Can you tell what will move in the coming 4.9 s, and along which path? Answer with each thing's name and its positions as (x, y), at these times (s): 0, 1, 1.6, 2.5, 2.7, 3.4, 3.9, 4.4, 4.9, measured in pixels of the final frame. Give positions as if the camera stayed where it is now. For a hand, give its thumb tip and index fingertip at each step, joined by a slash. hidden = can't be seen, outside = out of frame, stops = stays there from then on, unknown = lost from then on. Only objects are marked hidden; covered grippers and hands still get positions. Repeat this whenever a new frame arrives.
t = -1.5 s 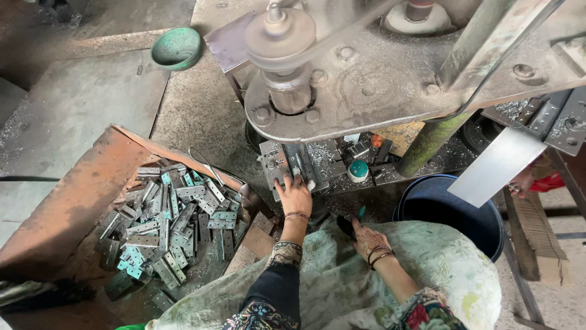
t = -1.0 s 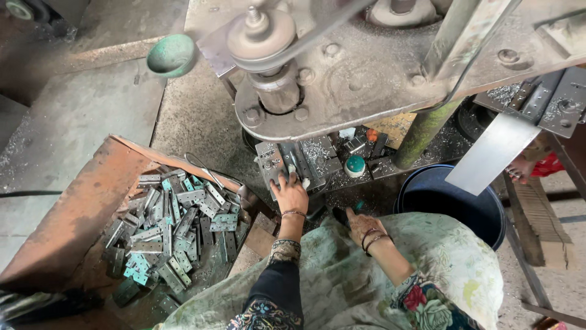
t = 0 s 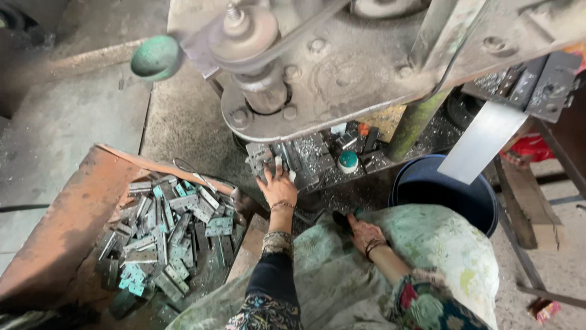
steel hinge with holes: hidden hidden hidden (205, 236) (205, 236) (201, 232) (298, 162) stops
left hand: (287, 180)/(283, 170) (283, 174)/(280, 163) (282, 175)/(277, 161) (231, 234)/(214, 239) (233, 239)/(217, 243) (208, 230)/(189, 239) (313, 193)/(304, 174) (305, 191)/(298, 179) (310, 192)/(304, 179)
right hand: (354, 234)/(351, 215) (355, 230)/(349, 213) (350, 234)/(346, 217) (360, 226)/(357, 202) (363, 226)/(360, 202) (359, 224)/(356, 202) (350, 225)/(350, 204) stops

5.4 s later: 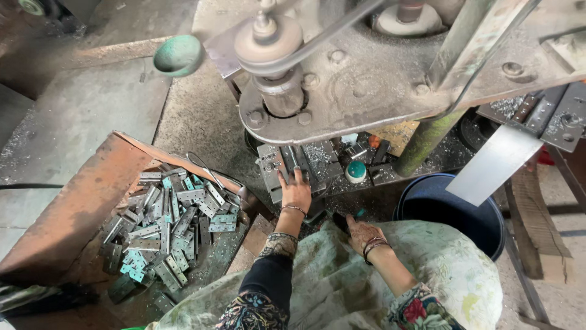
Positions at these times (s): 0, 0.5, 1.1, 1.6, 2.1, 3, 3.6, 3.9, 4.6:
steel hinge with holes: (299, 162) (297, 161) (298, 161) (293, 164) (291, 160) (291, 162) (303, 171) (304, 180) (313, 163)
left hand: (304, 188)/(302, 184) (306, 186)/(302, 180) (300, 187)/(296, 176) (296, 184)/(293, 173) (295, 175)/(292, 166) (289, 168)/(287, 157) (304, 197)/(296, 183) (306, 201)/(305, 192) (292, 180)/(293, 164)
right hand: (351, 237)/(351, 216) (358, 241)/(353, 221) (355, 246)/(355, 222) (355, 245)/(354, 220) (358, 241)/(356, 223) (361, 248)/(357, 223) (351, 234)/(353, 219) (350, 234)/(353, 215) (333, 170)/(335, 163)

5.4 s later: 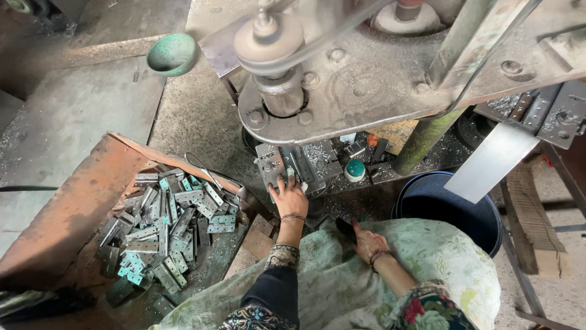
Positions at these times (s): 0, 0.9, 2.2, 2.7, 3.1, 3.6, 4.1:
steel hinge with holes: (300, 168) (296, 168) (288, 163) stops
left hand: (298, 188)/(295, 181) (298, 193)/(294, 183) (291, 183)/(289, 170) (290, 181)/(286, 175) (293, 183)/(287, 176) (295, 185)/(289, 179) (297, 177)/(292, 177)

